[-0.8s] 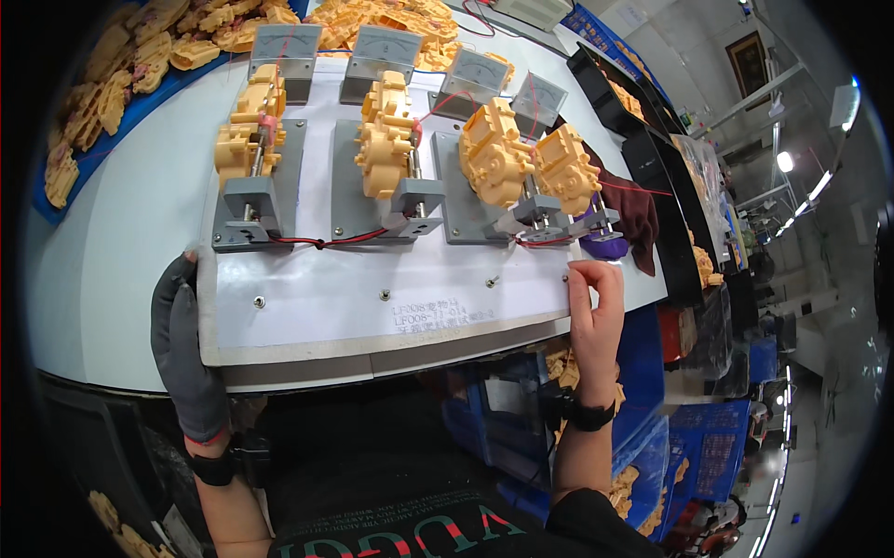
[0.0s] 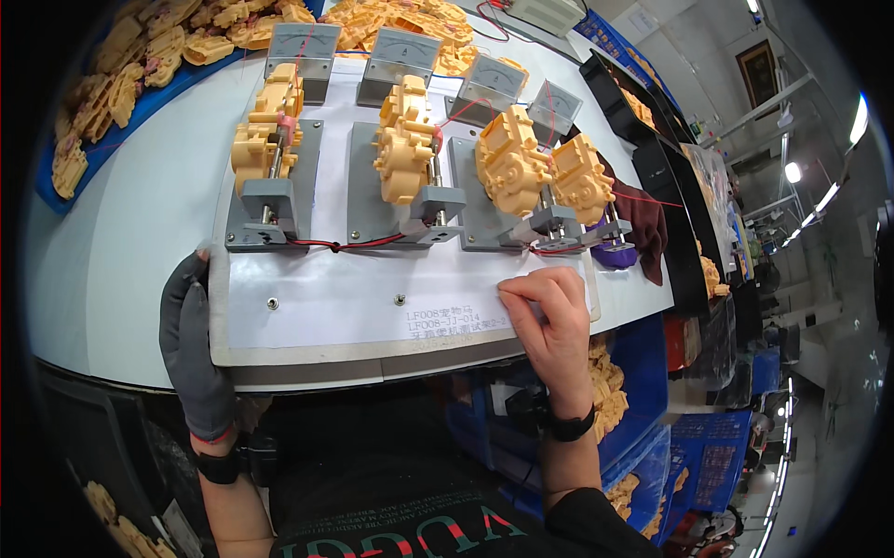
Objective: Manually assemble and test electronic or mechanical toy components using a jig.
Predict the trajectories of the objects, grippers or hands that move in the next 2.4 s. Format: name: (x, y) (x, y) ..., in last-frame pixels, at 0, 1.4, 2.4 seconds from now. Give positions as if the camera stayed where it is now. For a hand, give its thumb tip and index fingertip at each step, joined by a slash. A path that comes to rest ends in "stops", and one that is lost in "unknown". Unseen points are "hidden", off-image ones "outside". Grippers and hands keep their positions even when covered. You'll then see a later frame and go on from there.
right hand: (503, 298)/(507, 288) (413, 306)/(410, 289) (414, 307)/(413, 296)

